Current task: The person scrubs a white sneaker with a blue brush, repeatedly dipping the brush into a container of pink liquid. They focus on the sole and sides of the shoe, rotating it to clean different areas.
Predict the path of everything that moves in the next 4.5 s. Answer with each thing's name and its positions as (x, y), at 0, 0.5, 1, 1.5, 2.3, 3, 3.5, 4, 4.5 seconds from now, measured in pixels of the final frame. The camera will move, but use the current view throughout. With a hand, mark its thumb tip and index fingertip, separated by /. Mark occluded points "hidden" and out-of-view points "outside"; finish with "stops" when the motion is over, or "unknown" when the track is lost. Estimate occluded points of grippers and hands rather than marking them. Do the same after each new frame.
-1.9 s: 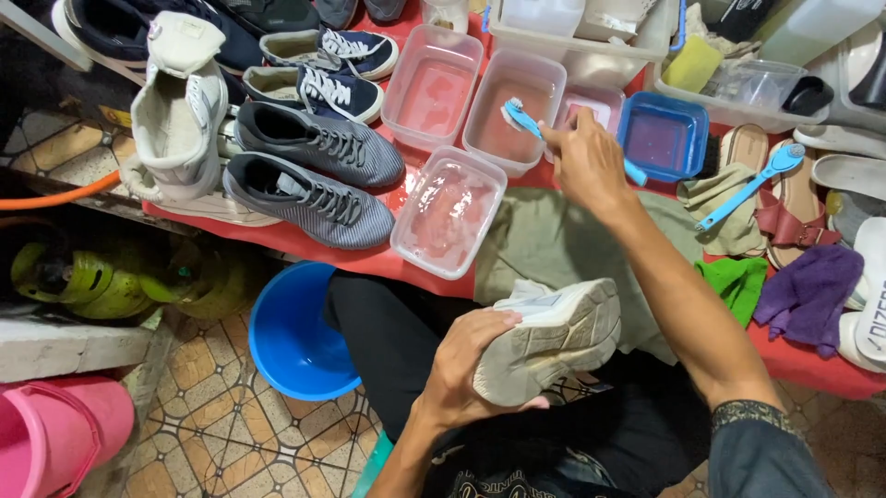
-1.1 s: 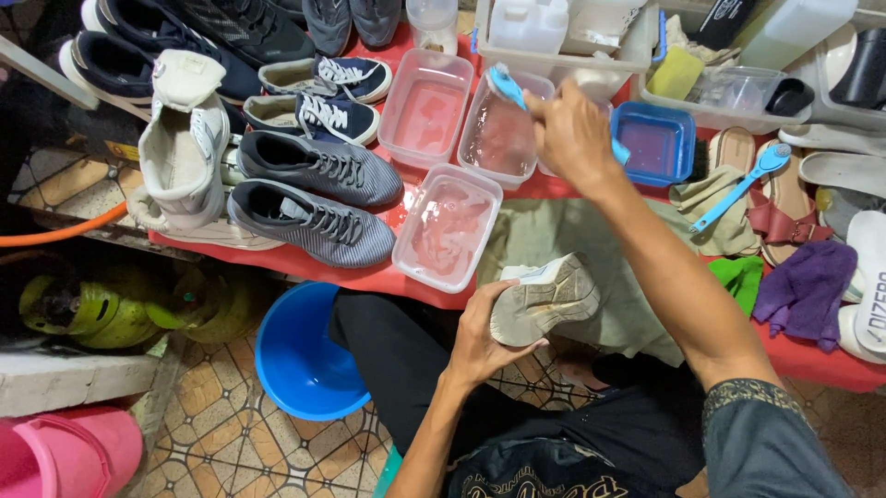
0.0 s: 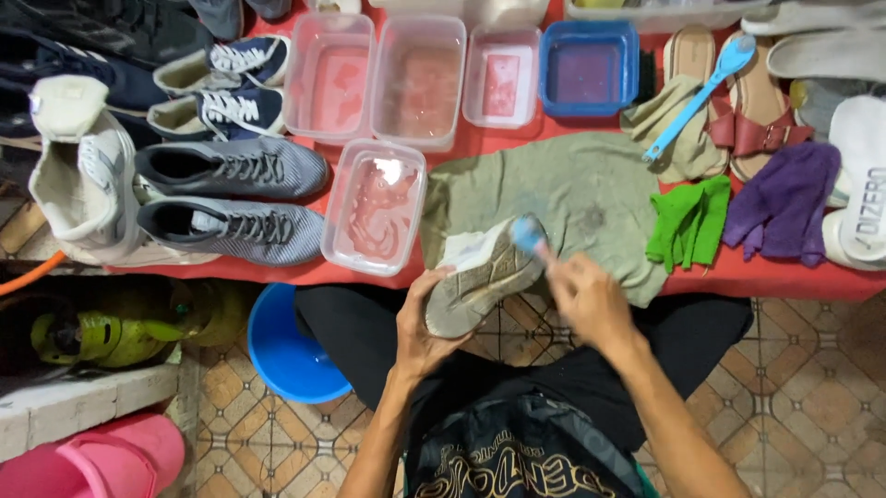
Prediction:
blue long-handled brush: (570, 284) (558, 297) (561, 311) (580, 292) (566, 272) (558, 307) (566, 295) (543, 198) (517, 93)
right hand: (544, 272)/(548, 275) (531, 289)/(523, 287) (534, 293)/(548, 298) (569, 274)/(558, 265) (553, 265)/(543, 250) (536, 299)/(531, 302) (537, 280)/(531, 276) unknown

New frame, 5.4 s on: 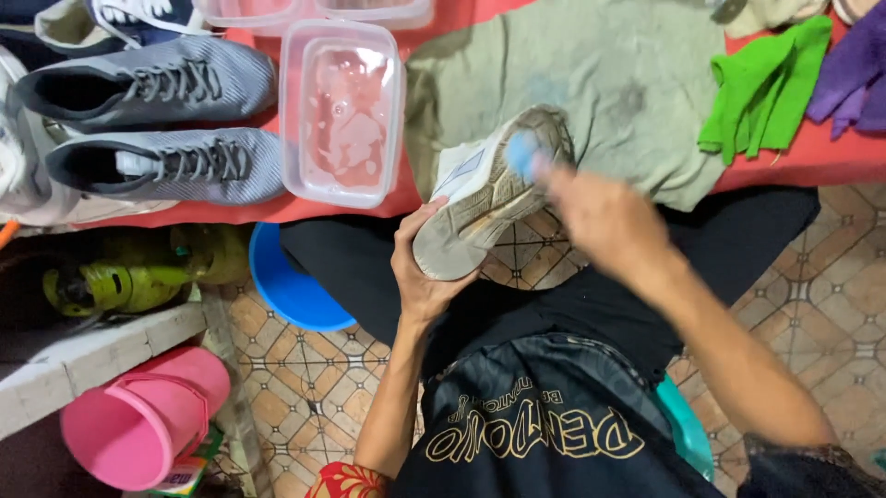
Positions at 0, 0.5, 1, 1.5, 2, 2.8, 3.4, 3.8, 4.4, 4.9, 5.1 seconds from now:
blue long-handled brush: (588, 208) (607, 176) (602, 175) (569, 213) (562, 239) (587, 226) (547, 279) (603, 202) (585, 215) (597, 130) (525, 16)
right hand: (558, 188)/(539, 162) (572, 165)/(551, 147) (569, 171)/(548, 147) (545, 193)/(520, 168) (565, 168)/(549, 146) (550, 219)/(538, 199) (532, 247)/(506, 217) (564, 208)/(551, 180) (565, 185)/(540, 155) (566, 119)/(567, 80) (486, 14)/outside

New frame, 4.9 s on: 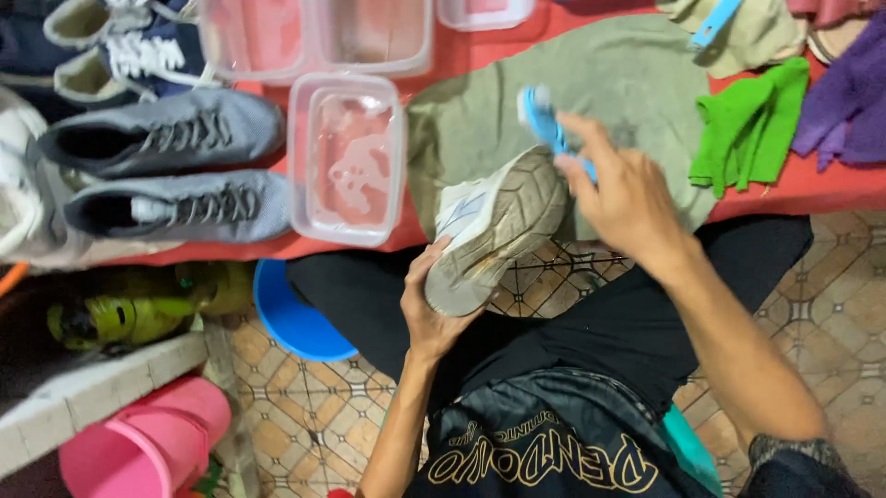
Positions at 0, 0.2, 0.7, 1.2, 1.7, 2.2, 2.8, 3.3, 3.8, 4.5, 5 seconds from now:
white sneaker: (494, 228) (486, 230) (466, 240) (474, 238) (512, 232) (519, 239) (494, 232) (487, 242) (491, 233) stops
blue long-handled brush: (588, 170) (515, 69) outside (456, 70) (620, 201) (621, 178) (584, 160) (555, 177) (569, 158) (604, 198) (616, 179)
left hand: (492, 299)/(439, 255) (489, 301)/(434, 256) (489, 311)/(424, 257) (495, 297)/(434, 239) (528, 286)/(485, 225) (540, 296)/(505, 237) (518, 283)/(469, 225) (511, 284)/(467, 233) (510, 280)/(468, 227) (505, 302)/(460, 256) (502, 300)/(456, 253)
right hand: (559, 161)/(558, 125) (479, 67)/(463, 30) outside (426, 87)/(390, 31) (581, 190)/(564, 202) (548, 185)/(577, 198) (494, 209)/(532, 223) (483, 211)/(516, 217) (495, 197)/(526, 207) (544, 183)/(566, 210) (548, 168)/(569, 195)

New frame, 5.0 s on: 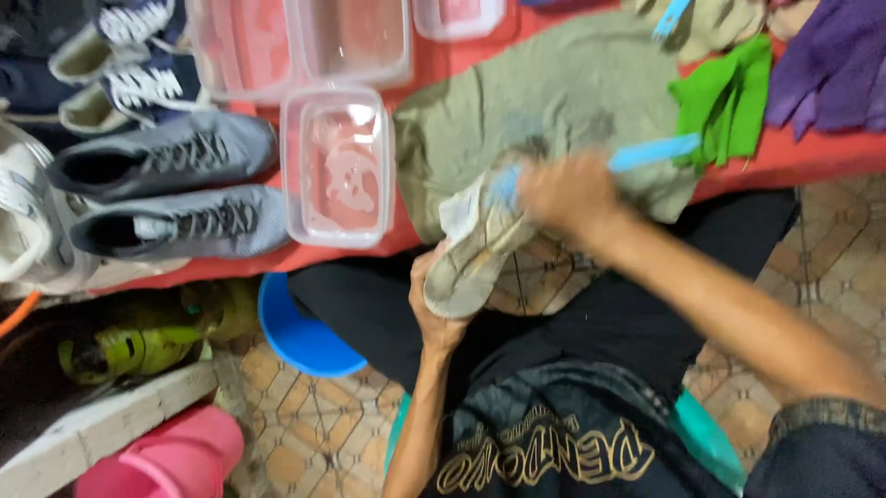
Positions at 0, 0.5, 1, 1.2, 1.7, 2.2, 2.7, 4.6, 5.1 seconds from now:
white sneaker: (479, 232) (490, 227) (481, 226) (483, 229) (484, 229) (487, 218) (498, 221) (490, 215) (484, 223)
blue long-handled brush: (595, 166) (615, 118) (597, 135) (607, 134) (624, 141) (604, 172) (601, 192) outside hidden
left hand: (492, 293)/(442, 250) (478, 289)/(446, 249) (470, 284)/(442, 247) (468, 281)/(440, 245) (487, 289)/(428, 246) (483, 307)/(454, 233) (498, 308)/(462, 232) (488, 305)/(460, 233) (491, 303)/(460, 233)
right hand: (528, 161)/(552, 186) (530, 150)/(560, 184) (522, 163)/(546, 199) (532, 152)/(564, 192) (551, 137)/(577, 157) (541, 168)/(564, 193) (537, 183)/(559, 205) (454, 22)/(488, 46) unknown

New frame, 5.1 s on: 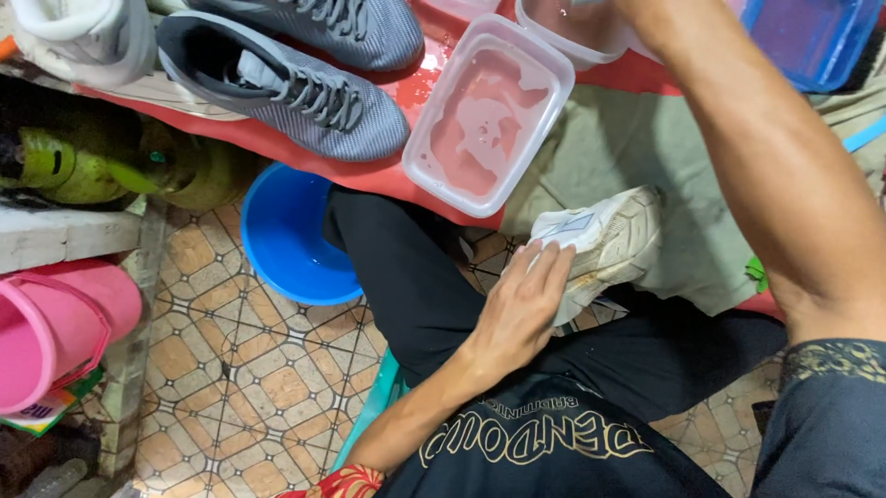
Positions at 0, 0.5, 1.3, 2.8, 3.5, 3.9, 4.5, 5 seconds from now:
white sneaker: (592, 249) (608, 245) (562, 201) (619, 219) (610, 212) (602, 208) (596, 210) (596, 215)
blue long-handled brush: hidden hidden (663, 208) (710, 286) (679, 288) (719, 249) (715, 245) (735, 219)
left hand: (550, 320)/(570, 248) (555, 316)/(568, 235) (560, 274)/(523, 191) (577, 281)/(583, 203) (577, 270)/(577, 191) (568, 267)/(571, 190) (570, 269)/(571, 197) (567, 267)/(573, 200)

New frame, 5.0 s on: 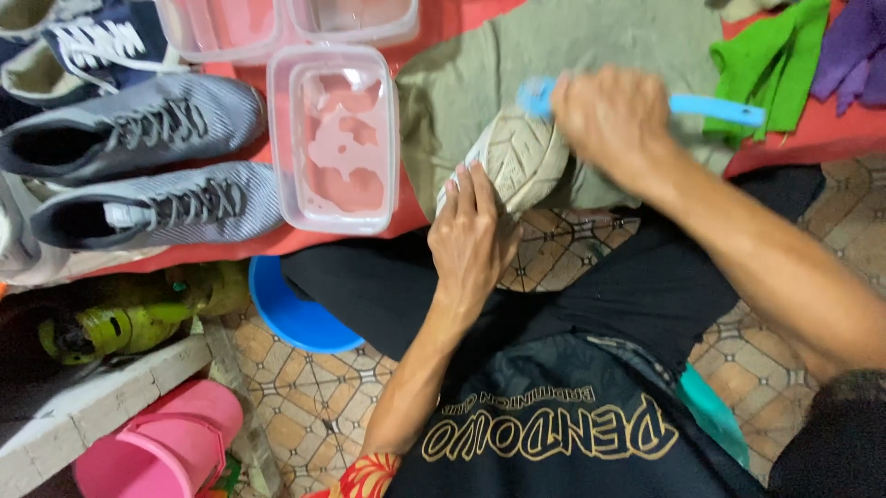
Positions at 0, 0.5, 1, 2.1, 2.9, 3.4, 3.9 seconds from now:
blue long-handled brush: (641, 102) (625, 102) (631, 142) (639, 85) (612, 116) (596, 85) (603, 56)
right hand: (550, 92)/(584, 144) (533, 93)/(567, 139) (546, 132)/(546, 90) (520, 140)/(516, 106) (527, 161)/(528, 153) (503, 148)/(497, 124) (493, 145)/(497, 129)

